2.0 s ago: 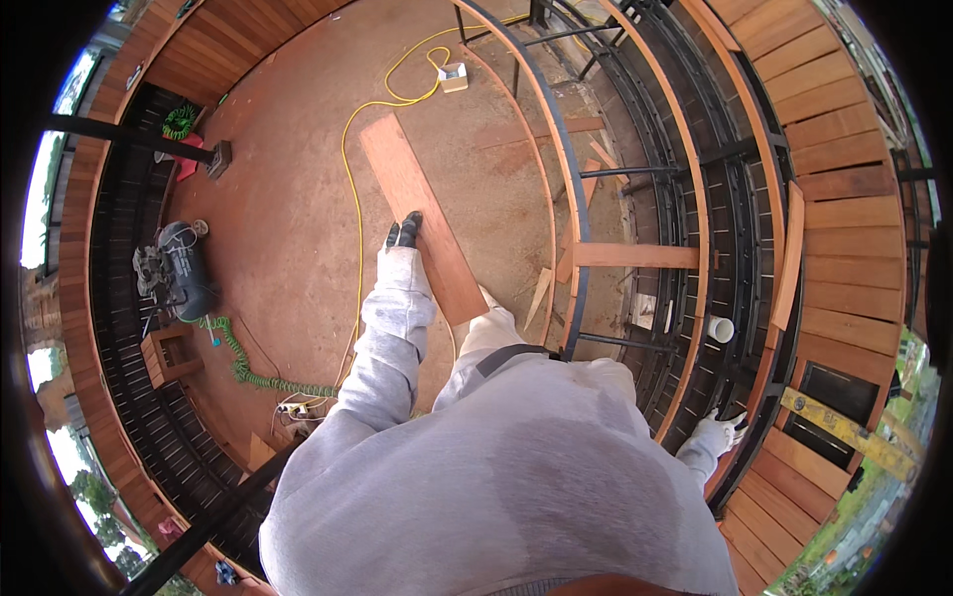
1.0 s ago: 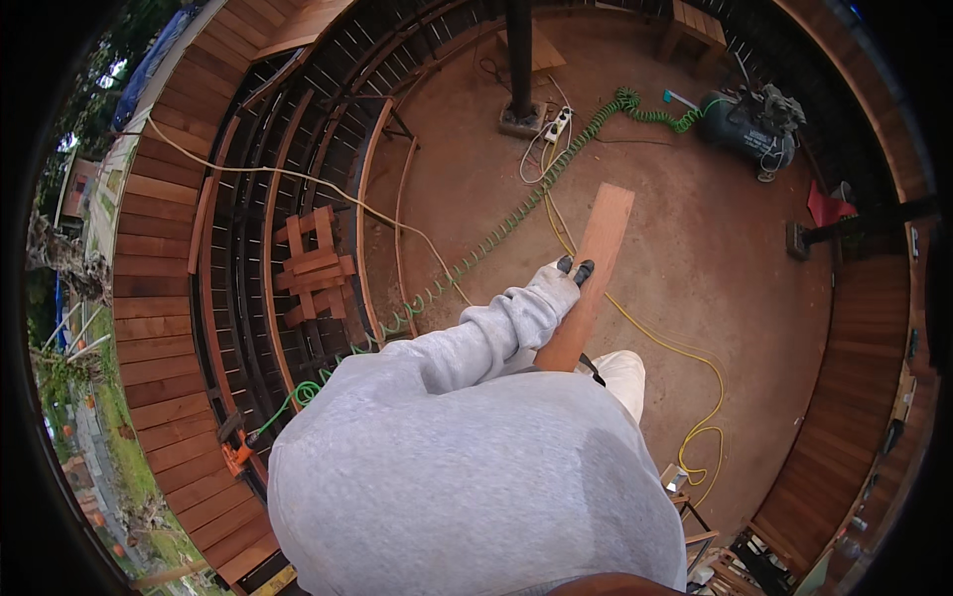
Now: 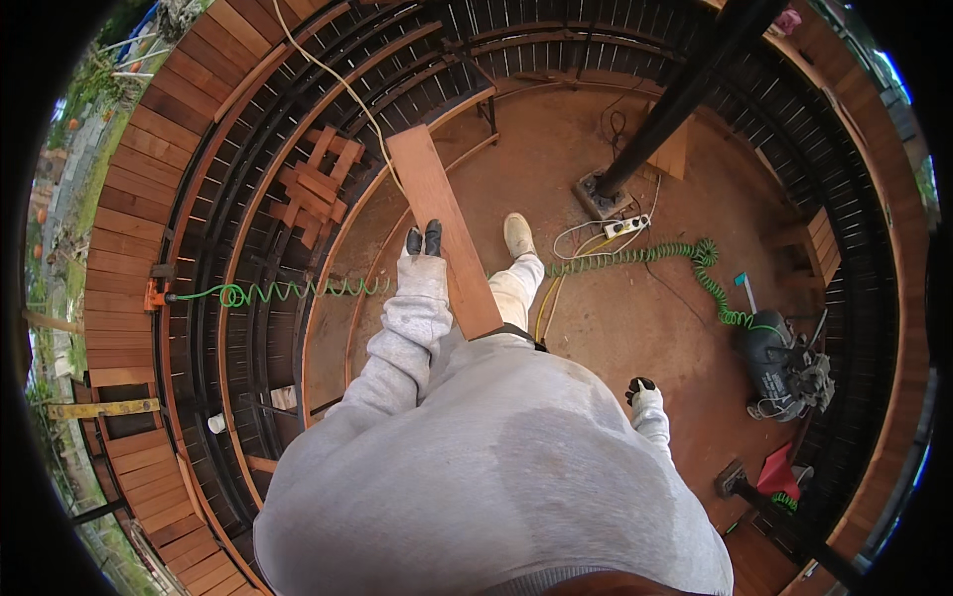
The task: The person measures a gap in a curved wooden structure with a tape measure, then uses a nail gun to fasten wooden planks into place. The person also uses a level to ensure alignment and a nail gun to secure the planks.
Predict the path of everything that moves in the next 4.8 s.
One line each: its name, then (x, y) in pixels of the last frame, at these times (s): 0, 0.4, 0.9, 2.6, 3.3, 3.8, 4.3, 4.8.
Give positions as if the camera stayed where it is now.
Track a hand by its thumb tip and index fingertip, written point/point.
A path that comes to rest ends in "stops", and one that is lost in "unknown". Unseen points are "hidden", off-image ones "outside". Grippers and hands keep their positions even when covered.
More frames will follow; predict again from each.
reddish-brown wooden plank: (445, 231) (445, 72) (420, 21) (372, 22) (313, 10) outside outside outside
left hand: (434, 226)/(429, 225) (432, 82)/(430, 82) (427, 5)/(424, 16) (353, 26)/(356, 40) (286, 8)/(299, 15) outside outside outside
right hand: (635, 379)/(633, 378) (590, 235)/(596, 240) (652, 27)/(657, 27) outside outside outside outside outside

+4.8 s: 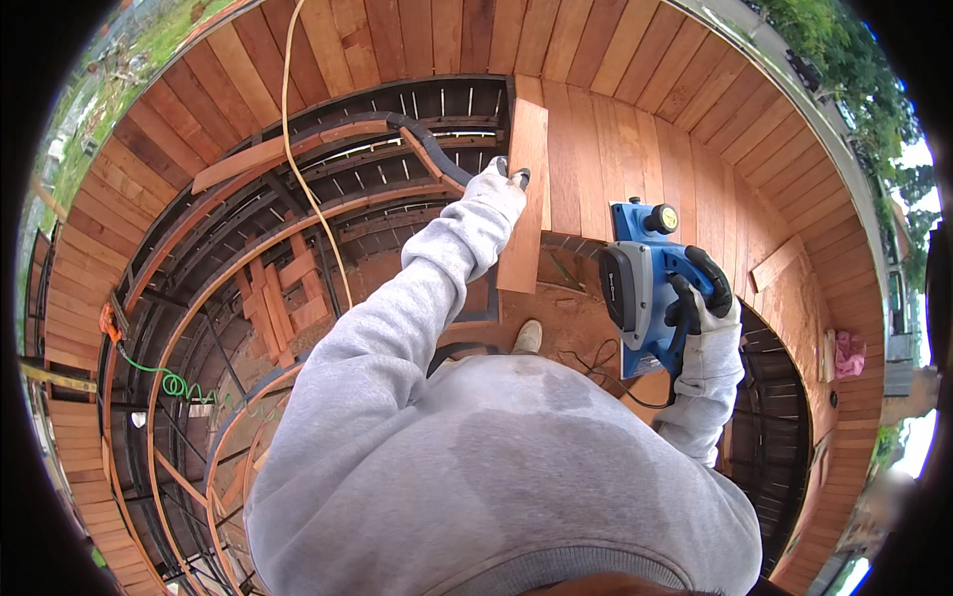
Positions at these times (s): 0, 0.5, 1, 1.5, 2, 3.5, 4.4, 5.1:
reddish-brown wooden plank: (526, 194) (567, 184) (653, 168) (653, 168) (653, 168) (653, 168) (585, 134) (607, 57)
blue electric hand planer: (648, 288) (701, 327) (671, 287) (660, 268) (662, 276) (691, 266) (717, 264) (703, 250)
left hand: (522, 176)/(502, 167) (571, 166)/(562, 145) (641, 246)/(657, 224) (652, 212)/(651, 209) (657, 216)/(652, 220) (691, 226)/(684, 223) (565, 111)/(544, 107) (573, 19)/(568, 43)
right hand: (679, 282)/(692, 253) (701, 333)/(713, 302) (670, 306)/(669, 270) (659, 290)/(659, 250) (661, 296)/(661, 257) (683, 287)/(690, 255) (727, 292)/(737, 267) (729, 271)/(735, 241)

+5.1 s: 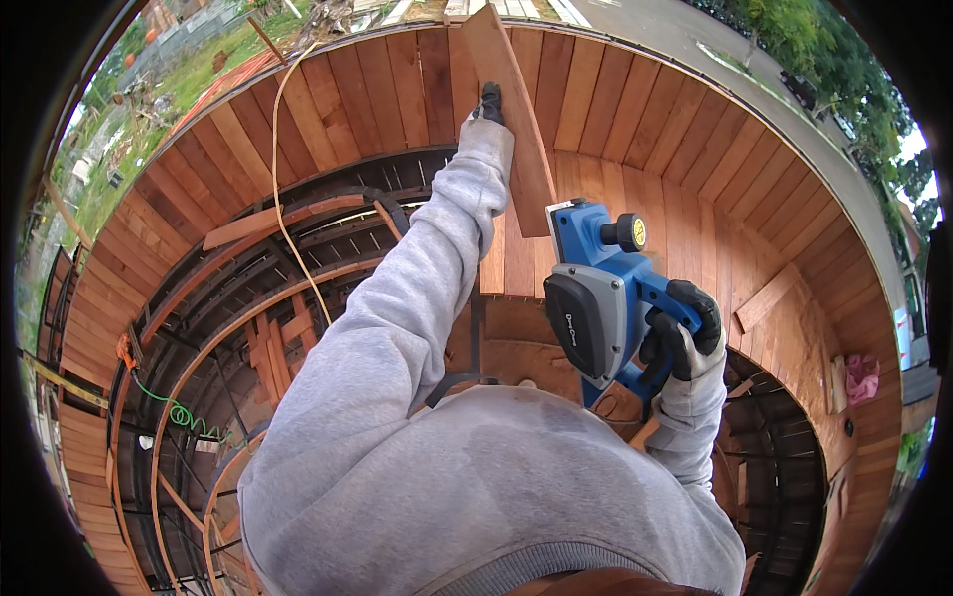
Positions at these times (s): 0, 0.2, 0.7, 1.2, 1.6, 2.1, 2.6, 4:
reddish-brown wooden plank: (515, 119) (524, 132) (536, 150) (536, 191) (492, 112) (539, 173) (506, 116) (552, 212)
blue electric hand planer: (610, 305) (606, 295) (607, 272) (620, 212) (589, 296) (606, 221) (587, 284) (622, 212)
left hand: (493, 84)/(503, 107) (507, 97)/(520, 115) (526, 128)/(527, 134) (522, 162)/(529, 162) (473, 82)/(491, 103) (524, 134)/(541, 152) (492, 82)/(497, 99) (548, 179)/(554, 185)
right hand: (664, 322)/(674, 287) (669, 308)/(676, 274) (669, 280)/(678, 249) (688, 221)/(692, 196) (655, 304)/(662, 268) (683, 223)/(683, 199) (657, 288)/(664, 254) (710, 220)/(708, 196)

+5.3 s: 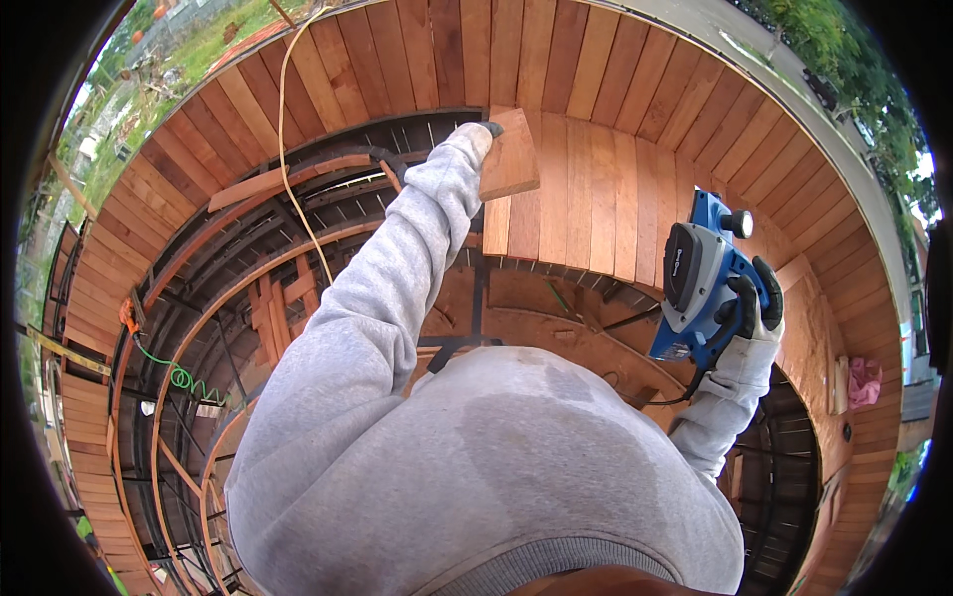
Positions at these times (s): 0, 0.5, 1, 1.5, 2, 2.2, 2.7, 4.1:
reddish-brown wooden plank: (509, 153) (506, 143) (523, 111) (591, 62) (623, 123) (619, 150) (580, 212) (522, 188)
blue electric hand planer: (704, 280) (692, 283) (690, 266) (659, 268) (678, 214) (690, 182) (776, 116) (625, 236)
left hand: (480, 112)/(495, 126) (484, 110)/(499, 121) (495, 62)/(501, 72) (577, 5)/(560, 0) (621, 66)/(606, 76) (620, 99)/(608, 111) (561, 185)/(568, 185) (411, 280)/(409, 275)
right hand: (746, 280)/(755, 262) (741, 287)/(750, 265) (752, 290)/(761, 262) (733, 293)/(740, 259) (760, 247)/(763, 215) (772, 219)/(770, 187) (840, 171)/(834, 143) (646, 221)/(638, 189)

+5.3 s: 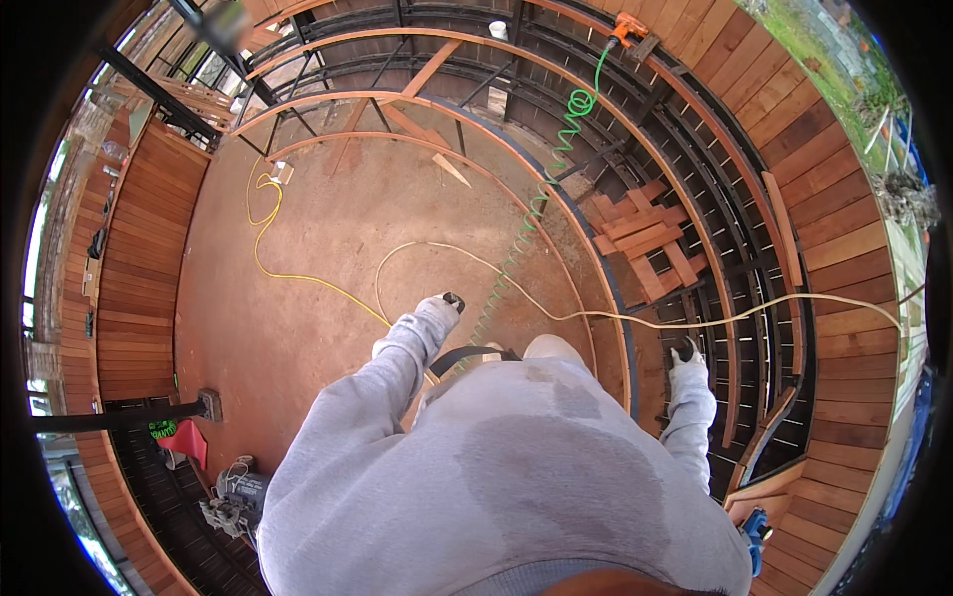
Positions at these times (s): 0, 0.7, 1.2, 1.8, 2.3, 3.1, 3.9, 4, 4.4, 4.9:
reddish-brown wooden plank: hidden outside outside outside outside (446, 78) (518, 299) (534, 316) (638, 409) (711, 453)
light orange wooden plank: hidden outside outside outside outside (399, 53) (475, 269) (500, 293) (649, 475) outside
left hand: (455, 313)/(454, 316) (388, 310)/(387, 320) (355, 146)/(359, 148) (307, 135)/(312, 137) (344, 89)/(348, 86) (470, 81)/(473, 107) (553, 317)/(543, 324) (563, 332)/(553, 339) (646, 416)/(641, 413) (721, 444)/(721, 424)
right hand: (676, 355)/(690, 346) (537, 223)/(544, 228) (491, 95)/(500, 95) outside (436, 15)/(459, 9) (392, 103)/(398, 118) (461, 324)/(474, 331) (476, 342)/(488, 347) (578, 465)/(585, 474) outside

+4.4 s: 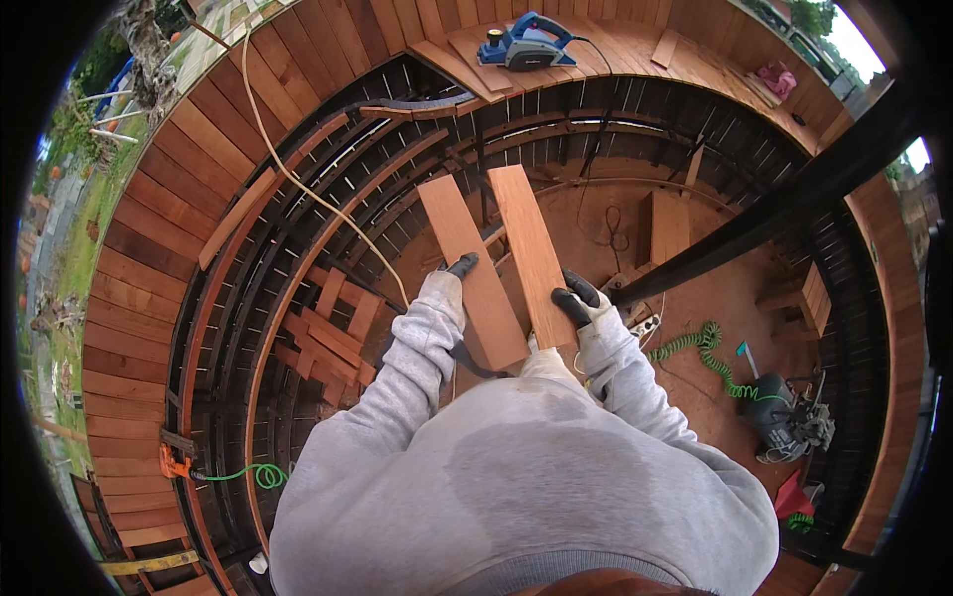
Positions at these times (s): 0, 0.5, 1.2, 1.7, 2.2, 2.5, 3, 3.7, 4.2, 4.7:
blue electric hand planer: (527, 45) (527, 45) (527, 45) (526, 51) (524, 39) (524, 31) (515, 13) outside (515, 15) outside
reddish-brown wooden plank: (472, 273) (456, 166) (430, 128) (409, 87) (386, 30) outside outside (425, 3) outside outside
light orange wooden plank: (532, 256) (618, 41) (548, 16) outside outside outside outside outside outside hidden
left hand: (471, 256)/(471, 259) (442, 160)/(425, 171) (398, 128)/(397, 148) (374, 90)/(373, 114) (344, 35)/(350, 56) outside/(367, 3) outside (393, 4)/(395, 17) outside outside
right hand: (559, 291)/(559, 270) (631, 92)/(632, 84) (587, 44)/(581, 38) (530, 39)/(512, 30) (553, 19)/(539, 11) (557, 13)/(544, 7) outside outside outside outside

